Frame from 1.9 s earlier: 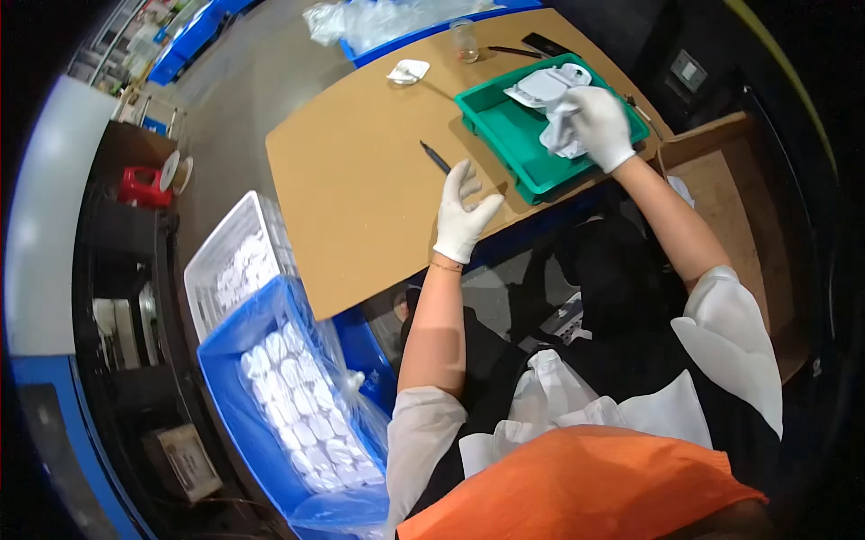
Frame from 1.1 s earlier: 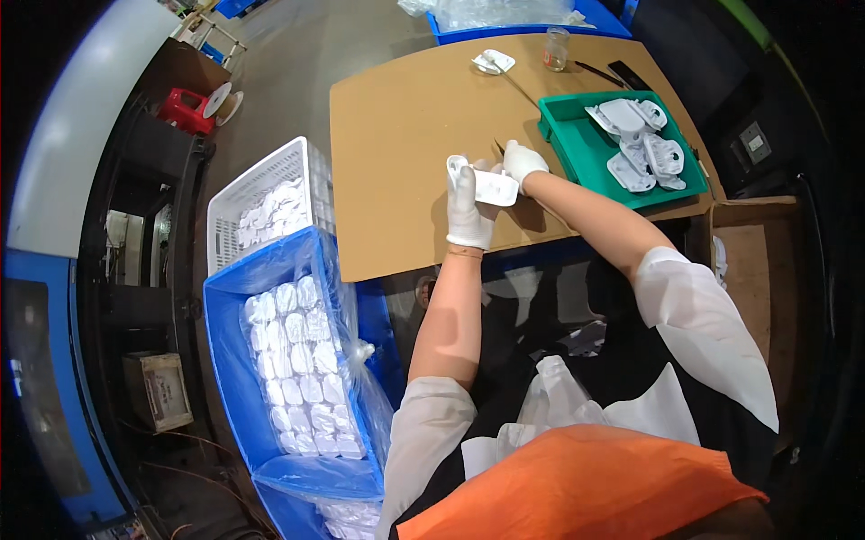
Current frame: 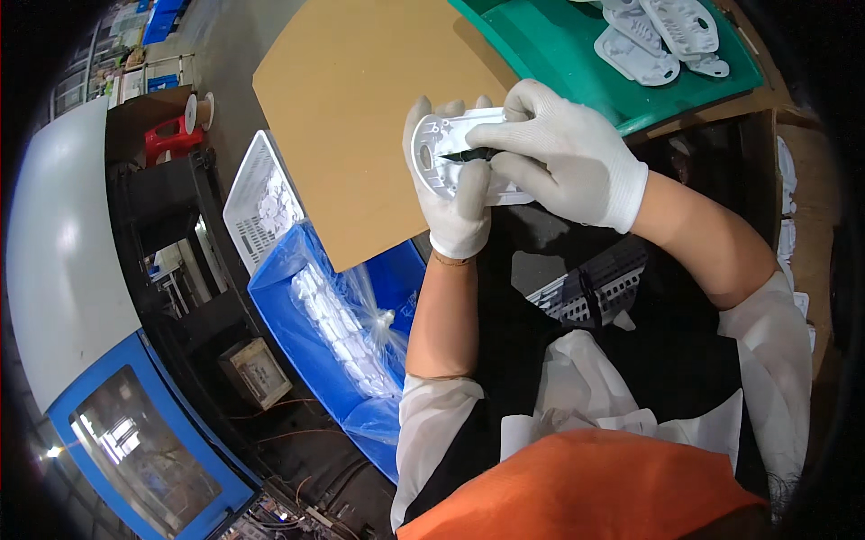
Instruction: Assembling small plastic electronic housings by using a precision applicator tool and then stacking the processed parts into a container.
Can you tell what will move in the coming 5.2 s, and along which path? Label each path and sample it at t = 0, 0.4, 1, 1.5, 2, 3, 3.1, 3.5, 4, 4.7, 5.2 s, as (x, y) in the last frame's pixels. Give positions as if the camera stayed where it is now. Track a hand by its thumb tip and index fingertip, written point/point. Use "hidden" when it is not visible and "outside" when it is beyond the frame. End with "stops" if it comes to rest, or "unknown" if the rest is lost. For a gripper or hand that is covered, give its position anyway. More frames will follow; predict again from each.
white plastic housing: (466, 154) (456, 157) (455, 154) (457, 151) (454, 156) (455, 162) (450, 160) (437, 165) (431, 168) (437, 173) (411, 174)
black precision knife: (477, 154) (467, 161) (466, 158) (468, 156) (466, 157) (547, 42) (543, 39) (564, 55) stops
long white-tipped brush: outside outside outside outside outside outside outside outside outside (462, 146) (457, 55)
left hand: (484, 167)/(419, 104) (474, 169)/(410, 111) (474, 164)/(412, 112) (474, 160)/(413, 115) (471, 161)/(410, 119) (384, 179)/(420, 108) (370, 173)/(418, 111) (348, 192)/(409, 106) (383, 201)/(410, 106) (411, 198)/(413, 109) (338, 235)/(389, 112)
right hand: (511, 160)/(480, 137) (502, 165)/(473, 145) (504, 162)/(473, 144) (502, 160)/(477, 143) (498, 162)/(477, 148) (541, 60)/(554, 31) (537, 52)/(547, 27) outside outside (526, 133)/(527, 129) (528, 85)/(519, 71)

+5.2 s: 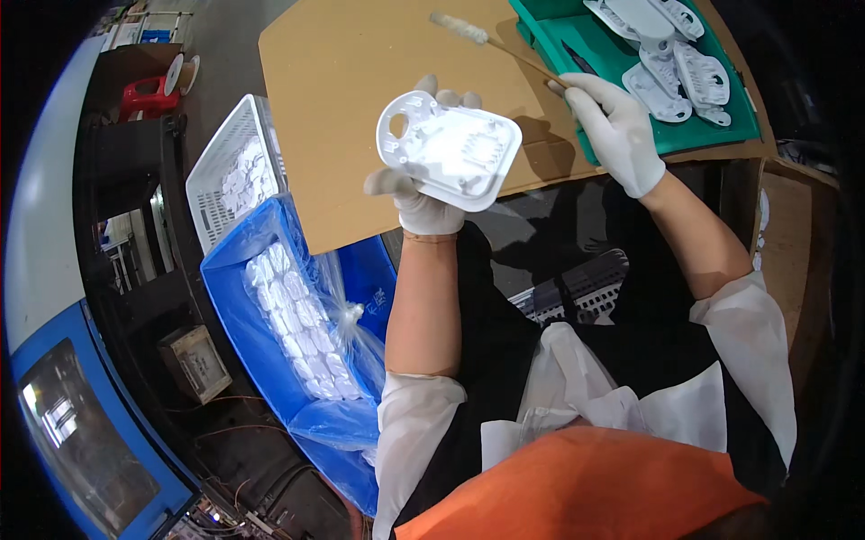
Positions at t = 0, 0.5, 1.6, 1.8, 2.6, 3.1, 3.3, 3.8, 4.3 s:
white plastic housing: (450, 150) (430, 140) (467, 116) (475, 131) (484, 124) stops
black precision knife: (581, 63) (581, 63) (581, 63) (581, 63) (581, 63) (581, 63) (582, 58) (583, 43) (539, 108)
long white-tipped brush: (510, 53) (516, 20) outside outside outside outside outside outside hidden
white plastic housing: (703, 77) (703, 77) (703, 77) (703, 77) (683, 78) (530, 99) (519, 100) (519, 105) (511, 105)
left hand: (364, 195)/(433, 86) (339, 170)/(413, 94) (464, 109)/(419, 92) (482, 125)/(431, 98) (495, 120)/(433, 99) (565, 141)/(491, 86) (526, 127)/(473, 95) (533, 139)/(468, 90) (533, 133)/(457, 78)
right hand: (571, 96)/(561, 82) (566, 67)/(552, 44) (585, 4)/outside (668, 52)/(664, 41) (690, 61)/(691, 55) (538, 126)/(532, 129) (577, 59)/(583, 49) (599, 48)/(596, 37) (569, 120)/(547, 93)

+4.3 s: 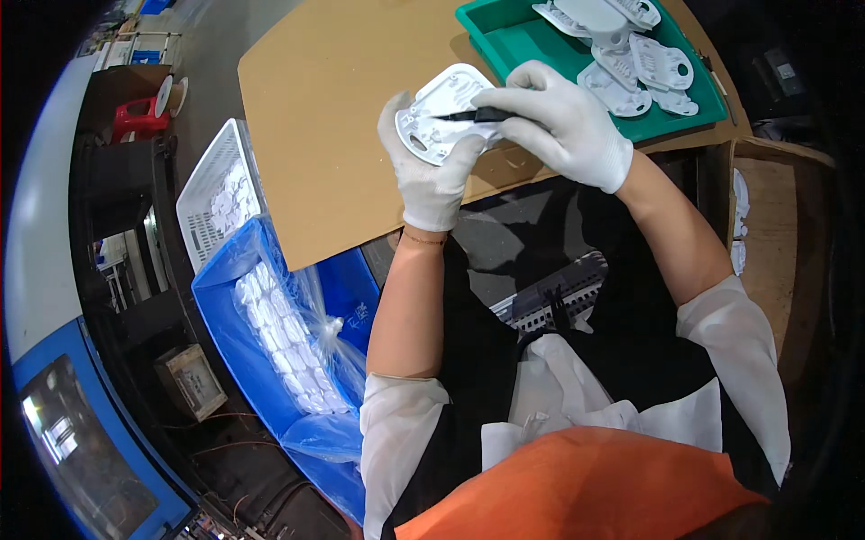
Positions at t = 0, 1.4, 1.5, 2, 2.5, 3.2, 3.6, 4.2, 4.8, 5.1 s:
white plastic housing: (441, 136) (441, 136) (441, 136) (441, 136) (441, 136) (441, 136) (441, 136) (441, 136) (401, 162) hidden
black precision knife: (478, 115) (472, 128) (472, 128) (467, 117) (504, 84) (488, 93) (428, 106) (431, 101) (430, 116) (429, 110)
white plastic housing: (449, 115) (450, 116) (450, 116) (444, 113) (452, 114) (405, 123) (435, 147) (430, 139) (437, 156) (440, 153)
left hand: (478, 139)/(405, 95) (481, 140)/(416, 104) (479, 139)/(416, 104) (480, 137)/(409, 105) (479, 142)/(412, 98) (429, 147)/(415, 115) (437, 137)/(410, 109) (386, 148)/(382, 151) (399, 152)/(399, 150) (402, 151)/(404, 145)
right hand: (511, 123)/(487, 99) (497, 133)/(482, 111) (497, 132)/(482, 110) (497, 124)/(480, 101) (489, 102)/(487, 71) (456, 117)/(434, 95) (437, 121)/(434, 149) (426, 113)/(439, 108) (427, 127)/(439, 122) (427, 122)/(447, 122)

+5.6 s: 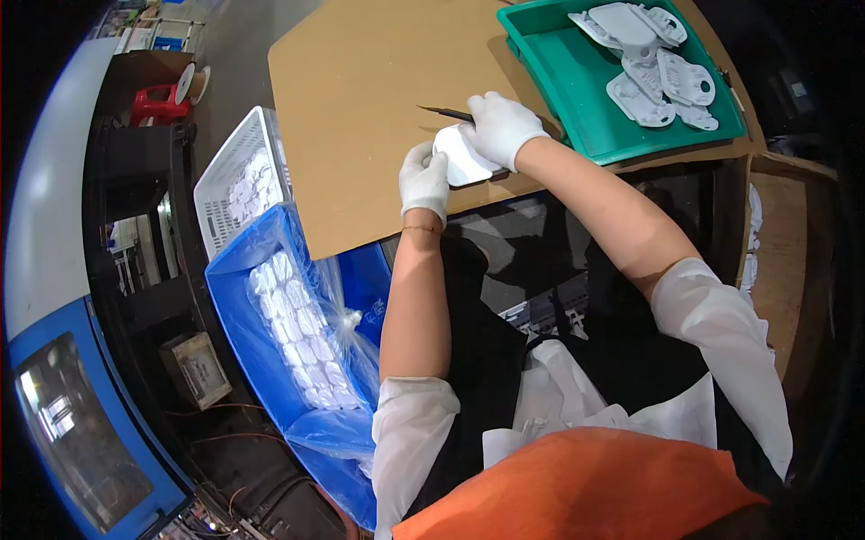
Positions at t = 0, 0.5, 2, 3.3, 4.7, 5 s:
black precision knife: (454, 115) (450, 111) (662, 39) (512, 102) (493, 135) (499, 121)
white plastic housing: (664, 26) (664, 26) (648, 31) (477, 127) (487, 133) (479, 126)
left hand: (443, 154)/(437, 145) (480, 191)/(435, 134) (524, 168)/(472, 96) (484, 152)/(442, 88) (490, 146)/(447, 99) (492, 140)/(434, 96)
right hand: (465, 124)/(479, 115) (467, 121)/(475, 115) (637, 36)/(658, 36) (536, 116)/(512, 81) (521, 142)/(506, 125) (525, 129)/(514, 110)

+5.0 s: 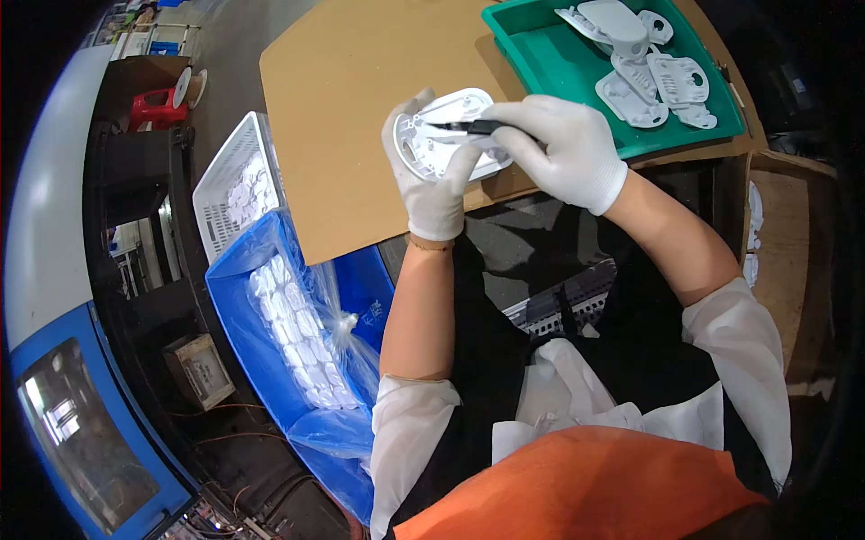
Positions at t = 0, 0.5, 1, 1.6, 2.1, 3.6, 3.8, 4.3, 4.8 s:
black precision knife: (480, 127) (540, 86) (507, 79) (472, 80) (450, 118) (632, 29) (640, 21) (523, 199) (548, 80)
white plastic housing: (453, 136) (447, 140) (439, 101) (421, 151) (427, 148) (468, 144) stops
white plastic housing: (614, 23) (614, 23) (614, 23) (614, 23) (614, 23) (612, 26) (628, 26) (457, 136) (503, 141)
left hand: (474, 146)/(414, 103) (465, 154)/(420, 107) (397, 137)/(400, 117) (425, 162)/(432, 138) (396, 147)/(385, 134) (469, 133)/(440, 108) (488, 133)/(467, 102) (422, 145)/(442, 81) (407, 146)/(500, 104)
right hand: (506, 134)/(495, 114) (500, 116)/(497, 92) (479, 101)/(480, 86) (465, 109)/(455, 102) (451, 136)/(448, 100) (605, 41)/(635, 17) (611, 33)/(631, 10) (519, 170)/(502, 170) (517, 100)/(511, 91)

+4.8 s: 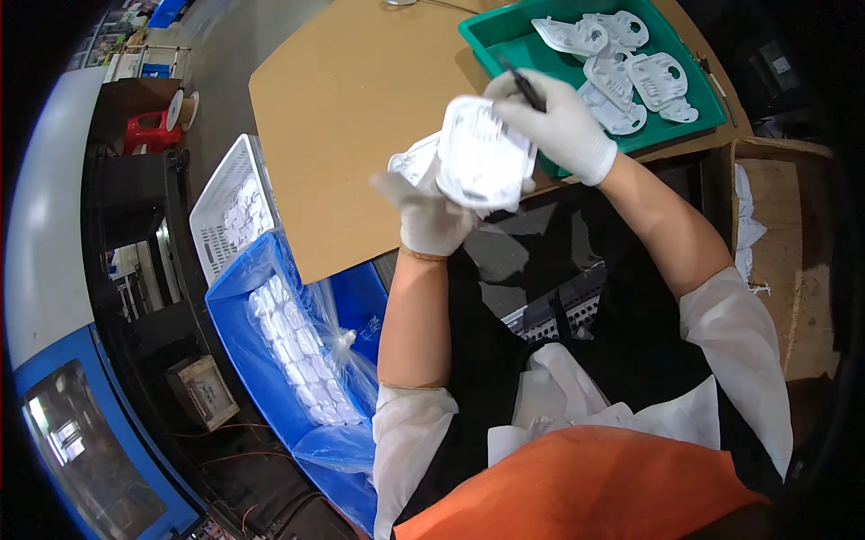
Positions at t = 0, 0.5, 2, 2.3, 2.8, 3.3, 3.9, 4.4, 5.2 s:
black precision knife: (527, 89) (475, 135) (468, 150) (465, 147) (473, 147) (480, 149) (489, 143) (536, 90) (471, 163)
white plastic housing: (484, 154) (452, 133) hidden (434, 137) (433, 134) (438, 133) (424, 135) (484, 144) (417, 140)
left hand: (391, 165)/(481, 117) (474, 160)/(418, 121) unknown
right hand: (497, 112)/(492, 103) (499, 138)/(476, 100) (493, 154)/(477, 134) (493, 152)/(477, 131) (501, 152)/(483, 132) (502, 155)/(492, 137) (506, 150)/(500, 136) (512, 121)/(513, 127) (439, 189)/(433, 126)

